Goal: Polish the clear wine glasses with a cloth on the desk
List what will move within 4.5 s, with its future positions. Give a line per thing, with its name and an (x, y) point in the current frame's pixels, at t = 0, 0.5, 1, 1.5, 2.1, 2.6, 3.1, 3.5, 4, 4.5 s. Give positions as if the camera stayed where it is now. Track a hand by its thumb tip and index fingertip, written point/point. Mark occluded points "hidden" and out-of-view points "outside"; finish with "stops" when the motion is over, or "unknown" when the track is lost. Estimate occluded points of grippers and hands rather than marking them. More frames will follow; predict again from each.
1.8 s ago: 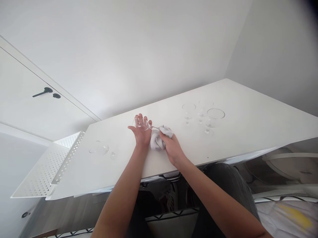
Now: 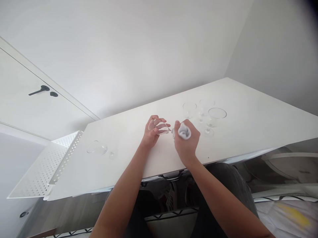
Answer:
white polishing cloth: (183, 132) (181, 135) (165, 157) (166, 158) (165, 156) (181, 149) (182, 147) (182, 147) (174, 160) (169, 179)
clear wine glass: (161, 128) (160, 131) (157, 126) (167, 131) (172, 127) (195, 123) stops
left hand: (157, 128)/(158, 120) (151, 128)/(158, 121) (156, 126)/(157, 116) (167, 136)/(170, 121) (172, 135)/(174, 119) (167, 127)/(172, 118) (164, 123)/(170, 120) (162, 121)/(169, 121) (134, 127)/(143, 131) (104, 161)/(107, 160)
right hand: (176, 123)/(179, 134) (170, 127)/(176, 140) (173, 156)/(169, 156) (174, 157)/(168, 155) (174, 156)/(171, 152) (190, 152)/(185, 155) (191, 150)/(187, 152) (190, 150)/(186, 152) (184, 160)/(180, 163) (181, 176)/(173, 178)

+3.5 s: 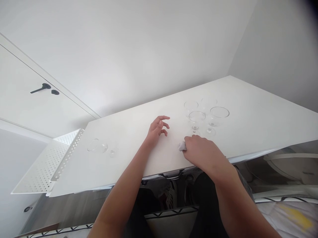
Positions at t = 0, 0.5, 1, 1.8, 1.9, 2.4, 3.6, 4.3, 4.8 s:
white polishing cloth: (182, 146) (174, 159) (169, 178) (155, 146) (159, 138) (148, 141) (159, 137) (155, 141) (160, 138)
clear wine glass: (100, 147) (100, 147) (100, 147) (126, 134) (133, 135) (145, 134) (149, 132) (149, 136) (152, 136)
left hand: (163, 120)/(169, 120) (134, 125)/(143, 129) (104, 159)/(107, 158) (118, 134)/(125, 132) (128, 131)/(133, 130) (145, 129)/(148, 131) (153, 135)/(150, 126) (145, 131)/(150, 127) (148, 131)/(154, 128)
right hand: (190, 149)/(186, 151) (184, 159)/(181, 162) (181, 175)/(173, 177) (154, 141)/(155, 140) (156, 140)/(158, 133) (151, 149)/(148, 126) (161, 136)/(156, 122) (160, 147)/(144, 132) (166, 144)/(148, 133)

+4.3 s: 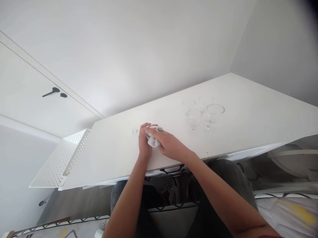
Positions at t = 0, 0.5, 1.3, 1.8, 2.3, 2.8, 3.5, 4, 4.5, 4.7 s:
white polishing cloth: (154, 138) (159, 134) (168, 126) (173, 140) (161, 128) (155, 133) (159, 134) (155, 137) (154, 139) (153, 140)
clear wine glass: (148, 132) (151, 132) (160, 128) (166, 133) (155, 125) (155, 133) (158, 132) (154, 134) (153, 136) (153, 132)
left hand: (145, 129)/(150, 125) (147, 129)/(154, 126) (148, 131)/(152, 127) (160, 143)/(161, 151) (153, 137)/(155, 149) (159, 145)/(160, 155) (159, 147)/(159, 159) (157, 150)/(158, 161) (158, 151)/(157, 159) (157, 148)/(155, 146)
right hand: (159, 142)/(144, 129) (164, 140)/(148, 129) (168, 132)/(164, 118) (172, 138)/(166, 125) (174, 121)/(167, 126) (159, 131)/(155, 134) (154, 136)/(156, 130) (151, 137)/(154, 134) (152, 135)/(151, 137) (148, 137)/(150, 135)

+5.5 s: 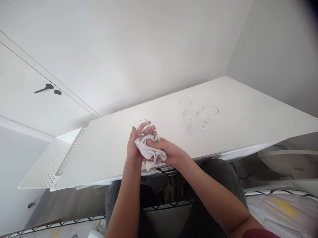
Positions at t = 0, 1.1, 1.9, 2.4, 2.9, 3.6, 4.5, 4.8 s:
white polishing cloth: (151, 151) (154, 140) (140, 176) (127, 201) (125, 197) (125, 195) (146, 157) (145, 155)
clear wine glass: (143, 130) (131, 135) (139, 106) (182, 91) (193, 96) stops
left hand: (137, 124)/(149, 123) (128, 139)/(130, 129) (137, 103)/(134, 98) (186, 92)/(185, 86) (197, 95)/(198, 91) (192, 88)/(195, 91) (150, 124)/(151, 133) (151, 124)/(151, 133)
right hand: (144, 142)/(141, 144) (152, 136)/(150, 136) (138, 180)/(137, 168) (141, 221)/(142, 210) (138, 222)/(134, 204) (138, 214)/(133, 206) (148, 159)/(153, 158) (151, 156)/(152, 156)

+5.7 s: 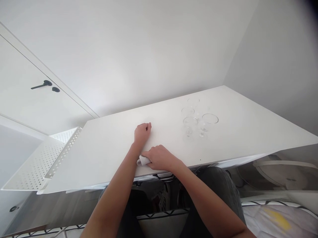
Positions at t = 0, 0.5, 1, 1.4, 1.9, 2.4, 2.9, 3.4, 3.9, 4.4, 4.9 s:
white polishing cloth: (143, 161) (143, 161) (143, 162) (143, 162) (143, 162) (143, 161) (144, 162) (144, 162) (144, 163) (164, 162) (180, 136)
clear wine glass: (190, 126) (190, 126) (184, 124) (141, 130) (105, 137) stops
clear wine glass: (187, 114) (187, 114) (184, 114) (140, 122) (106, 130) stops
clear wine glass: (208, 123) (208, 123) (208, 123) (208, 123) (208, 123) (208, 123) (208, 123) (199, 123) (168, 136) (180, 138) (177, 128)
clear wine glass: (201, 112) (201, 112) (201, 112) (201, 112) (201, 112) (201, 112) (187, 118) (173, 123) (160, 128) (160, 127) (148, 122)
left hand: (150, 124)/(147, 132) (191, 121)/(186, 114) (179, 121)/(181, 122) (135, 131)/(138, 129) (99, 137)/(102, 132) (144, 111)/(143, 110) (212, 115)/(207, 114) (194, 118)/(191, 115) (159, 126)/(163, 129) (159, 123)/(163, 126) (143, 126)/(146, 129)

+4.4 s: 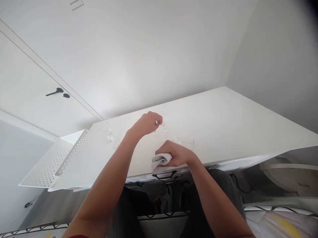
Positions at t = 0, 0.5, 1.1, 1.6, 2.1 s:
white polishing cloth: (160, 161) (178, 137) (180, 131) (168, 132) (135, 158)
clear wine glass: (176, 139) (175, 129) (176, 125) (155, 127) (126, 140)
clear wine glass: (159, 128) (148, 124) (130, 133) (128, 134) hidden
left hand: (157, 124)/(160, 127) (142, 128)/(145, 130) (125, 137)/(127, 139) (122, 136)/(125, 137) (125, 147)/(121, 144)
right hand: (157, 164)/(165, 162) (186, 139)/(182, 139) (186, 136)/(184, 131) (163, 136)/(163, 132) (127, 158)/(129, 152)

